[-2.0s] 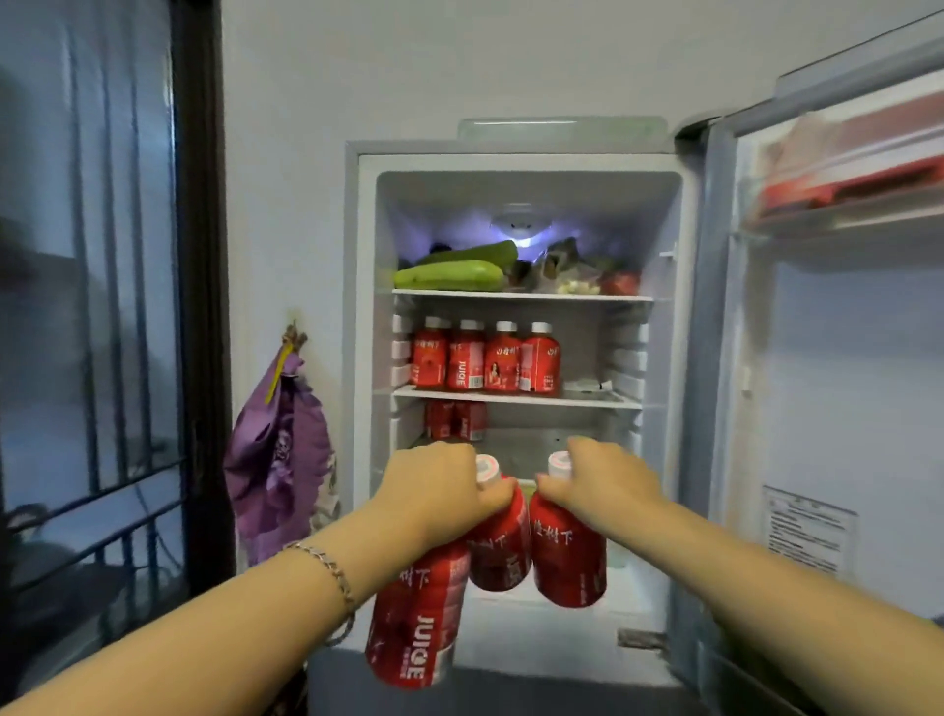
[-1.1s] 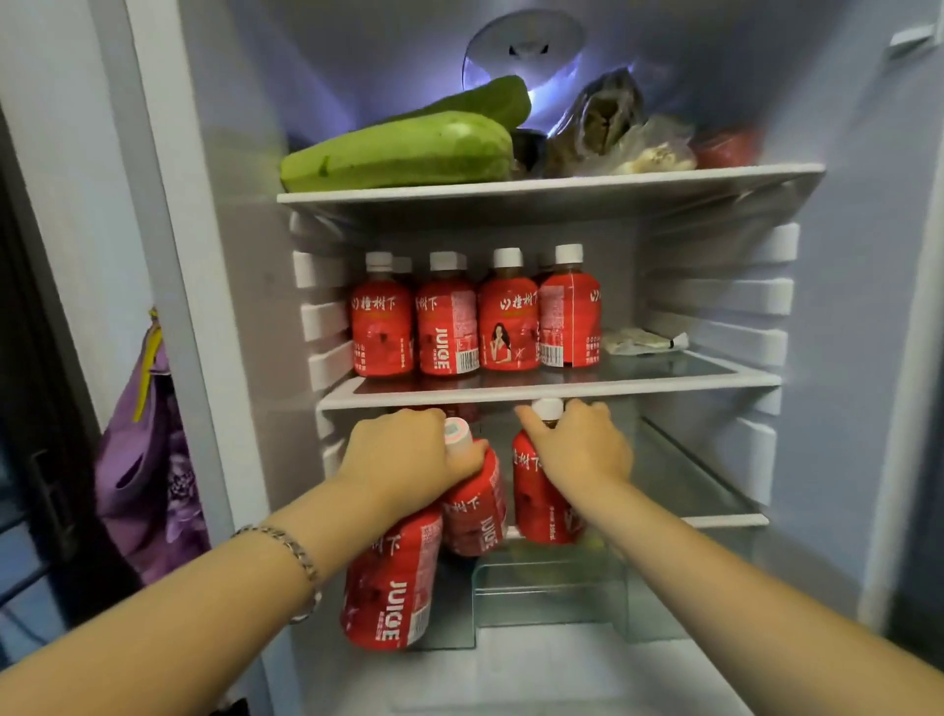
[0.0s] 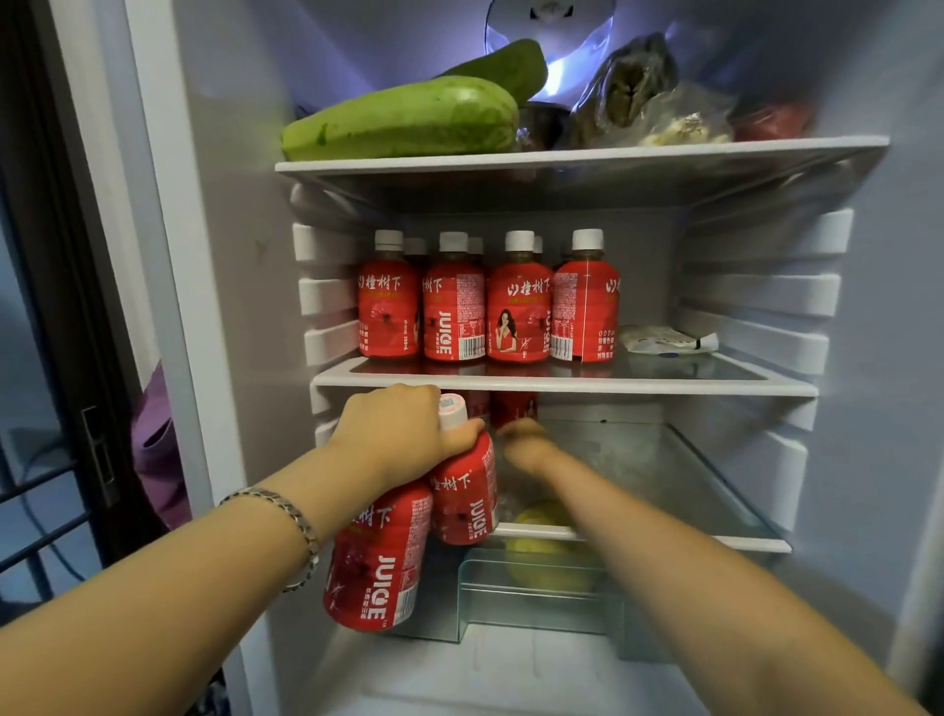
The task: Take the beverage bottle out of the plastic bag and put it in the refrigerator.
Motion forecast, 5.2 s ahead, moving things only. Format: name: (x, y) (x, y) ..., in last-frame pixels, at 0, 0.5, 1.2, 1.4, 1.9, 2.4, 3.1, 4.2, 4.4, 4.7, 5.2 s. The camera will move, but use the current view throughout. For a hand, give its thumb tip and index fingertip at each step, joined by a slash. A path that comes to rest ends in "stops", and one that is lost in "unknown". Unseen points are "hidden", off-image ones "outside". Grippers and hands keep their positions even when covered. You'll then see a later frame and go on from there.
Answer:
red juice bottle with white cap: (465, 480) (507, 480) (586, 415) (576, 405) (576, 405) (576, 405) (580, 408) (553, 412) stops
red juice bottle with white cap: (378, 552) (418, 534) (424, 559) (456, 563) (580, 494) (646, 434) (640, 429) (603, 422) (608, 418) (585, 413) (585, 413)
left hand: (487, 417)/(438, 415) (491, 410)/(435, 425) (465, 417)/(461, 382) (469, 422)/(466, 406) (536, 393)/(537, 424) (586, 449)/(595, 438) (589, 452)/(606, 420) (517, 452)/(512, 436) (546, 444)/(542, 434) (547, 460)/(542, 469) outside
right hand: (497, 445)/(489, 436) (487, 521)/(498, 453) (572, 434)/(595, 428) (559, 446)/(552, 435) (549, 477)/(564, 454) (622, 402)/(676, 400) (616, 417)/(671, 401) (580, 439)/(626, 418) (581, 444)/(593, 426) (607, 469)/(603, 477) unknown

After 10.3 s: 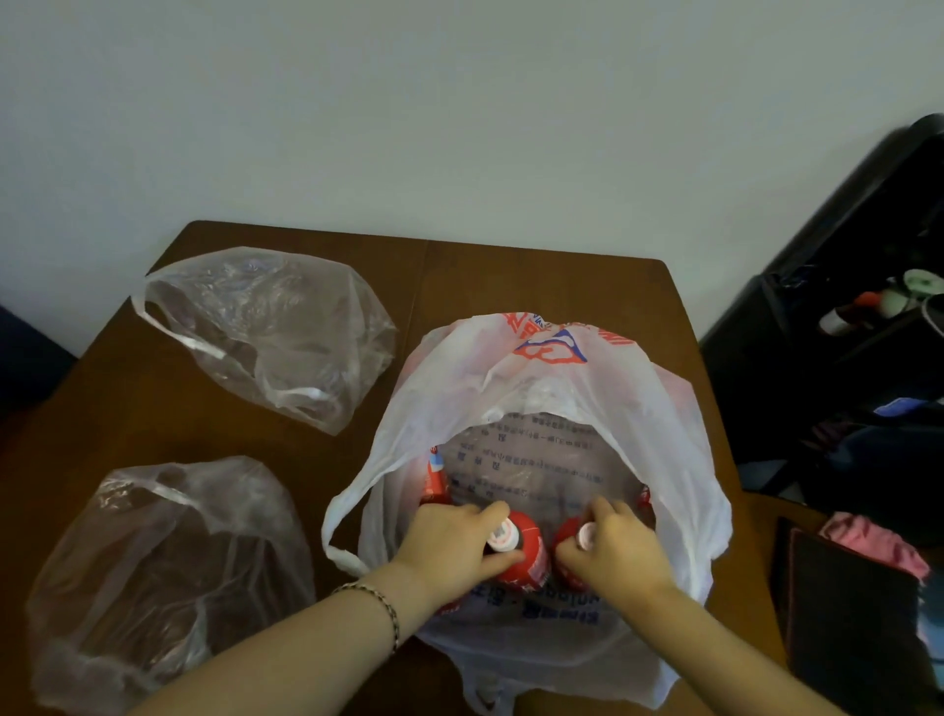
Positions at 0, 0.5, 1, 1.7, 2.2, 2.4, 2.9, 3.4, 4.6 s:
red juice bottle with white cap: (447, 598) (461, 648) outside hidden hidden hidden hidden hidden hidden
red juice bottle with white cap: (518, 551) (521, 546) outside hidden hidden hidden hidden hidden hidden
red juice bottle with white cap: (578, 552) (583, 554) outside hidden hidden hidden hidden hidden hidden
left hand: (526, 544)/(507, 501) (535, 534)/(496, 481) outside unknown
right hand: (564, 539)/(580, 522) (555, 520)/(575, 494) outside unknown

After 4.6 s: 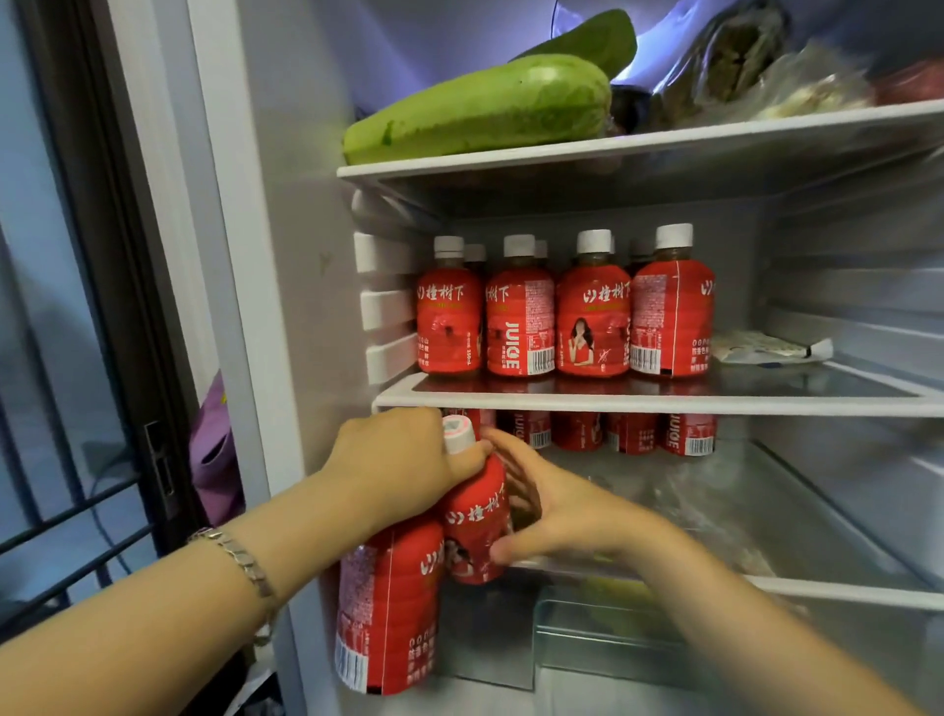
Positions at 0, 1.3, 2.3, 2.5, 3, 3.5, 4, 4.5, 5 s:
red juice bottle with white cap: (388, 598) (532, 575) (596, 445) (579, 443) (564, 435) (564, 435) hidden hidden hidden
red juice bottle with white cap: (474, 511) (526, 440) (525, 437) (529, 440) (509, 431) (509, 431) hidden hidden hidden
left hand: (495, 434)/(452, 438) (502, 447)/(506, 445) (529, 476)/(551, 431) (527, 484)/(549, 442) (554, 491)/(552, 486) unknown
right hand: (477, 558)/(464, 438) (495, 596)/(476, 500) (568, 437)/(614, 411) (563, 434)/(601, 421) (611, 480)/(619, 485) unknown

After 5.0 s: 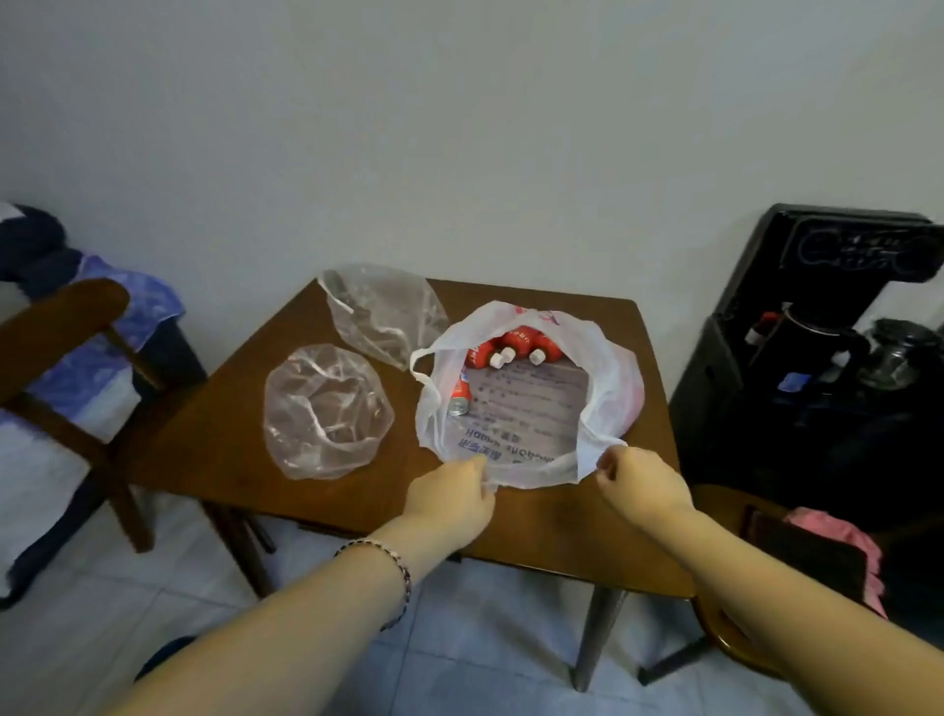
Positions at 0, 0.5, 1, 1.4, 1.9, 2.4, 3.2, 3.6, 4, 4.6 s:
red juice bottle with white cap: hidden hidden (611, 382) (611, 382) (556, 400) (500, 427) (500, 359) (501, 361) (497, 363) (489, 367)
red juice bottle with white cap: hidden hidden hidden hidden hidden (587, 356) (587, 356) (574, 357) (544, 367) (531, 344)
white printed plastic shopping bag: (528, 396) (532, 371) (545, 352) (544, 374) (526, 378) (534, 380) (548, 383) (550, 390) (552, 402) (552, 402)
left hand: (489, 479)/(488, 476) (506, 366)/(516, 355) (543, 338)/(555, 317) (560, 322)/(575, 298) (565, 376)/(555, 370) (532, 405)/(534, 404) (518, 334)/(519, 313) (515, 338)/(514, 314) (513, 342)/(512, 335) (532, 344)/(525, 337)
right hand: (596, 465)/(598, 465) (591, 387)/(617, 355) (633, 320)/(630, 320) (640, 376)/(652, 370) (594, 387)/(589, 379) (613, 359)/(603, 319) (560, 367)/(553, 357) (572, 366)/(582, 347) (538, 392)/(546, 358) (521, 386)/(523, 338)

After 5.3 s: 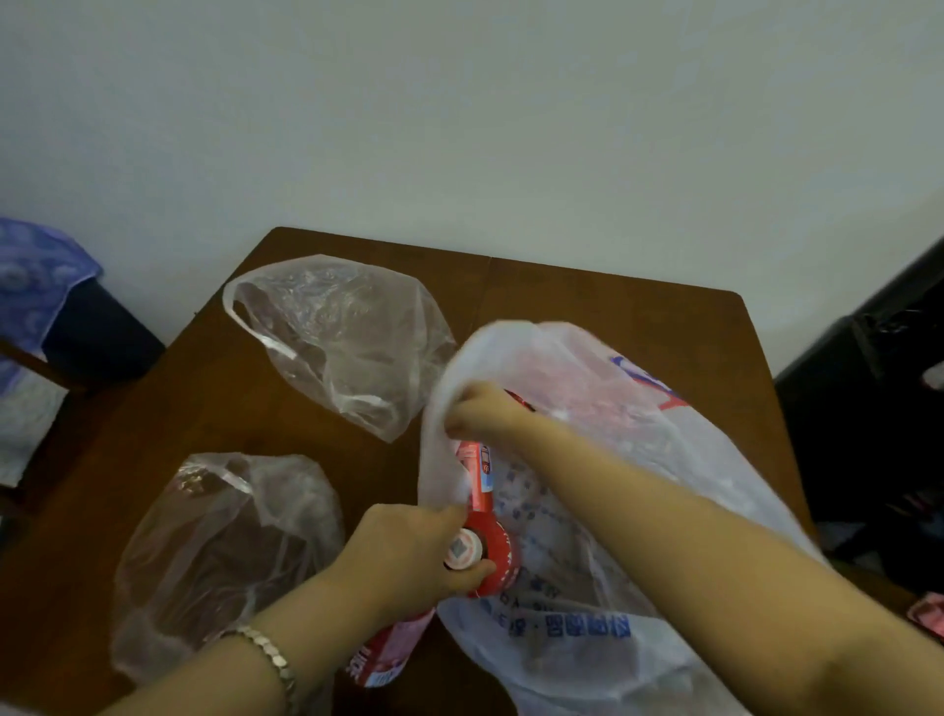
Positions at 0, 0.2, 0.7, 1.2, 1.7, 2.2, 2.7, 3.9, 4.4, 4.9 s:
red juice bottle with white cap: (389, 645) (383, 624) (357, 635) (367, 649) (400, 649) hidden hidden hidden hidden hidden
red juice bottle with white cap: (484, 554) (472, 536) (449, 549) (460, 568) (485, 541) hidden hidden hidden hidden hidden
red drink can: (475, 472) (475, 472) (470, 453) (555, 543) (588, 545) hidden hidden hidden hidden hidden
left hand: (496, 565)/(480, 506) (496, 535)/(476, 473) (474, 551)/(452, 506) (479, 568)/(461, 521) (508, 521)/(458, 484) unknown
right hand: (457, 427)/(449, 433) (453, 420)/(439, 409) (482, 512)/(438, 476) (541, 582)/(549, 513) (546, 554)/(557, 461) outside unknown

